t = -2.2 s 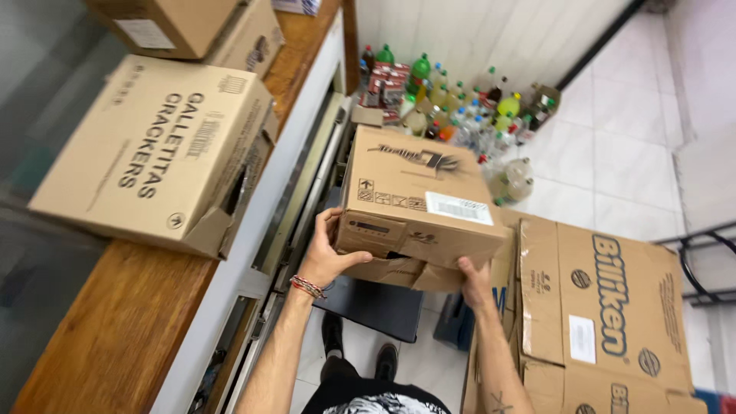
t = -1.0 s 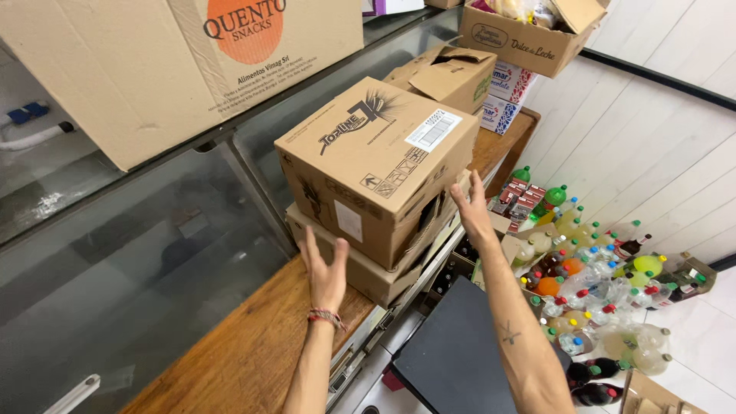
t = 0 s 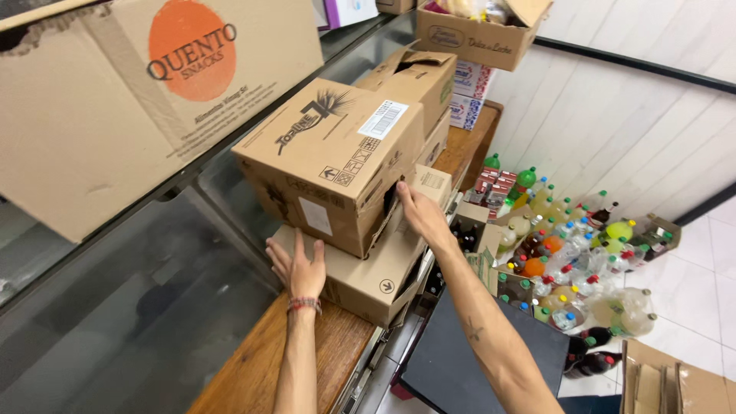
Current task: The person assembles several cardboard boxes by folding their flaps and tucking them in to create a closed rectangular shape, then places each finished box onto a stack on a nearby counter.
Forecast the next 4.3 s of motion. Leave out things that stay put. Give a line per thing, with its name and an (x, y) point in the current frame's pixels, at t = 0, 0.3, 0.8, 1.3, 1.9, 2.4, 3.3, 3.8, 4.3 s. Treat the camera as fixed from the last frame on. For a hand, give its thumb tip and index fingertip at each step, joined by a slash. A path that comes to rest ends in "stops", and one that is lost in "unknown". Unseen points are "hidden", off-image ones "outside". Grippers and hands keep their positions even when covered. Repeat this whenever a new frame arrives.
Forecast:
brown Topline cardboard box: (333, 163) (342, 176) stops
brown Billiken cardboard box: (707, 391) (707, 391) (707, 391) (707, 391) outside outside (722, 386) (573, 304) (532, 289)
left hand: (321, 239)/(300, 230) (386, 295)/(361, 270) outside outside outside outside (558, 343)/(554, 346) (471, 317)/(456, 319) (507, 305)/(482, 268)
right hand: (401, 184)/(401, 189) (455, 248)/(448, 243) outside/(573, 410) outside outside outside outside (632, 357)/(641, 357) (531, 366)/(542, 365)

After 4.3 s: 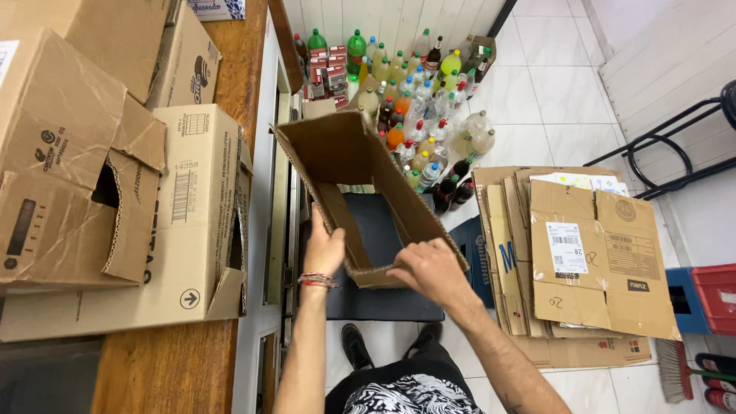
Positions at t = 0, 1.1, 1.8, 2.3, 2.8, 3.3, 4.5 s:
brown Billiken cardboard box: (366, 201) (392, 212) (395, 214) (396, 214) (393, 211) (392, 224) (383, 217)
left hand: (346, 233)/(312, 204) (346, 268)/(336, 236) (368, 239)/(345, 205) (391, 238)/(366, 215) (401, 225)/(378, 214) (389, 179)/(384, 165) (393, 200)/(387, 198)
right hand: (392, 271)/(400, 265) (392, 115)/(426, 83) (384, 288)/(362, 218) (379, 205)/(380, 149) (414, 193)/(420, 159) (422, 212)/(417, 182) (395, 254)/(385, 263)

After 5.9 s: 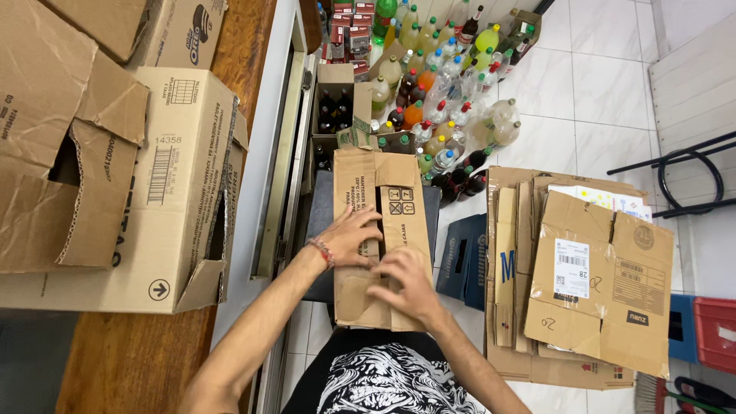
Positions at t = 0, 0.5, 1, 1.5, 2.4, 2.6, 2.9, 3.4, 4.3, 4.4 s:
brown Billiken cardboard box: (382, 239) (389, 231) (387, 253) (407, 196) (397, 228) (397, 209) (399, 213) (397, 221) (392, 229) (388, 231)
left hand: (377, 272)/(382, 243) (361, 235)/(337, 212) (347, 237)/(345, 233) (346, 184)/(343, 171) (333, 200)/(359, 215) (352, 204)/(349, 212) (390, 229)/(348, 204) (349, 252)/(350, 208) (378, 292)/(351, 281) (376, 283)/(358, 258)
right hand: (364, 290)/(373, 275) (409, 220)/(416, 224) (426, 222)/(417, 244) (476, 176)/(454, 178) (448, 220)/(441, 222) (431, 212)/(424, 222) (408, 213)/(437, 209) (437, 202)/(455, 168) (404, 182)/(429, 179) (410, 179)/(417, 176)

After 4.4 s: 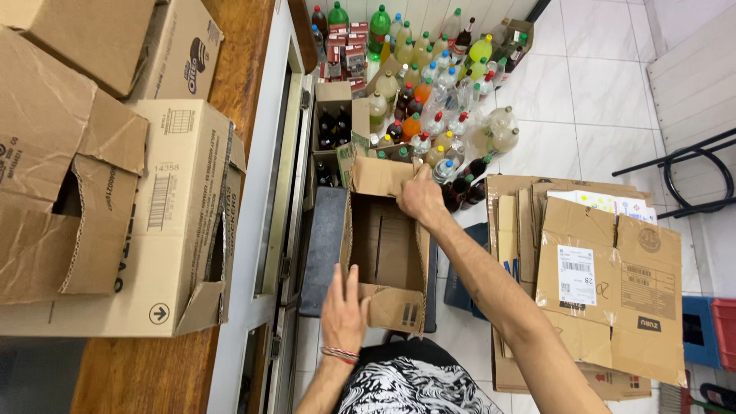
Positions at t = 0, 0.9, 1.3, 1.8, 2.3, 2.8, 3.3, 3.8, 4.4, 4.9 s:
brown Billiken cardboard box: (385, 244) (390, 246) (396, 243) (393, 240) (388, 243) (402, 242) (395, 235) (389, 238) stops
left hand: (375, 297)/(355, 272) (406, 190)/(400, 173) (411, 159)/(396, 165) (412, 151)/(395, 163) (413, 156)/(395, 164) (415, 251)/(412, 230) (384, 289)/(381, 243) (382, 280)/(372, 238) (396, 282)/(387, 237) (380, 260)/(381, 244)
right hand: (404, 192)/(412, 188) (418, 217)/(417, 179) (420, 219)/(417, 181) (419, 223)/(419, 189) (406, 225)/(400, 196) (414, 240)/(396, 225) (398, 283)/(381, 258) (379, 302)/(404, 308) (382, 325)/(412, 323) (389, 307)/(414, 259)

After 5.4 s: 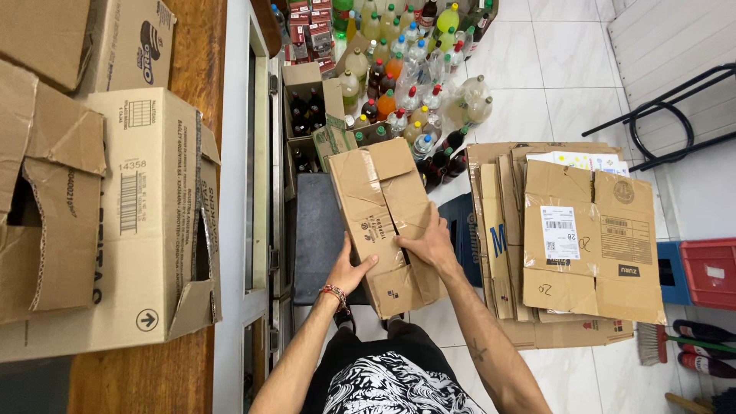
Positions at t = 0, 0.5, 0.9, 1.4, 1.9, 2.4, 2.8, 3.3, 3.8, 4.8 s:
brown Billiken cardboard box: (385, 225) (396, 225) (382, 270) (267, 376) outside (89, 406) stops
small taped Zuru cardboard box: (592, 241) (592, 241) (592, 241) (592, 241) (592, 241) (592, 241) (592, 241) (592, 241) (603, 243) (487, 232)
left hand: (380, 255)/(347, 230) (372, 291)/(340, 285) (384, 394)/(331, 398) outside outside outside outside (489, 343)/(484, 344) (511, 279)/(489, 253) (400, 273)/(366, 242)
right hand: (391, 242)/(431, 199) (436, 246)/(462, 219) (457, 302)/(443, 269) (356, 408)/(329, 372) outside outside/(212, 388) (359, 390)/(353, 359) (545, 302)/(538, 304) (567, 304)/(561, 313) (521, 250)/(525, 237)

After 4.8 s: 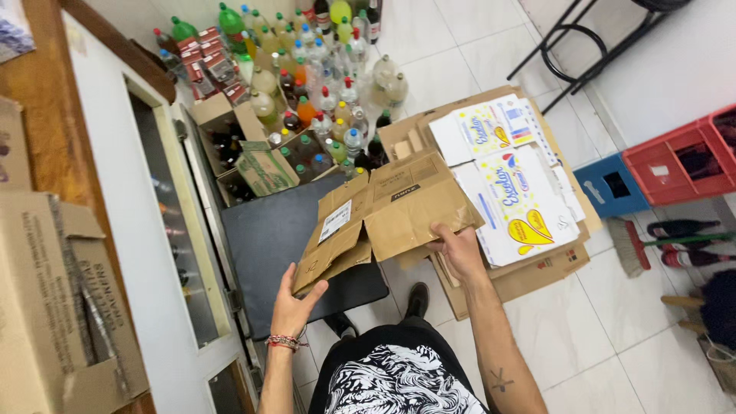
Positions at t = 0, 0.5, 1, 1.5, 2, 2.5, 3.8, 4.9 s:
small taped Zuru cardboard box: (385, 219) (311, 207) (296, 241) (260, 252) (275, 240) (279, 240) (286, 239) (294, 242)
left hand: (324, 283)/(292, 261) (282, 287)/(271, 268) (240, 290)/(247, 298) (222, 287)/(227, 293) (246, 274)/(228, 264) (308, 260)/(266, 226) (278, 241)/(286, 222) (260, 257)/(229, 236)
right hand: (434, 222)/(438, 208) (360, 216)/(366, 200) (315, 219)/(330, 219) (266, 234)/(291, 196) (292, 265)/(287, 229) (317, 231)/(325, 179) (297, 246)/(299, 246) (319, 224)/(331, 200)

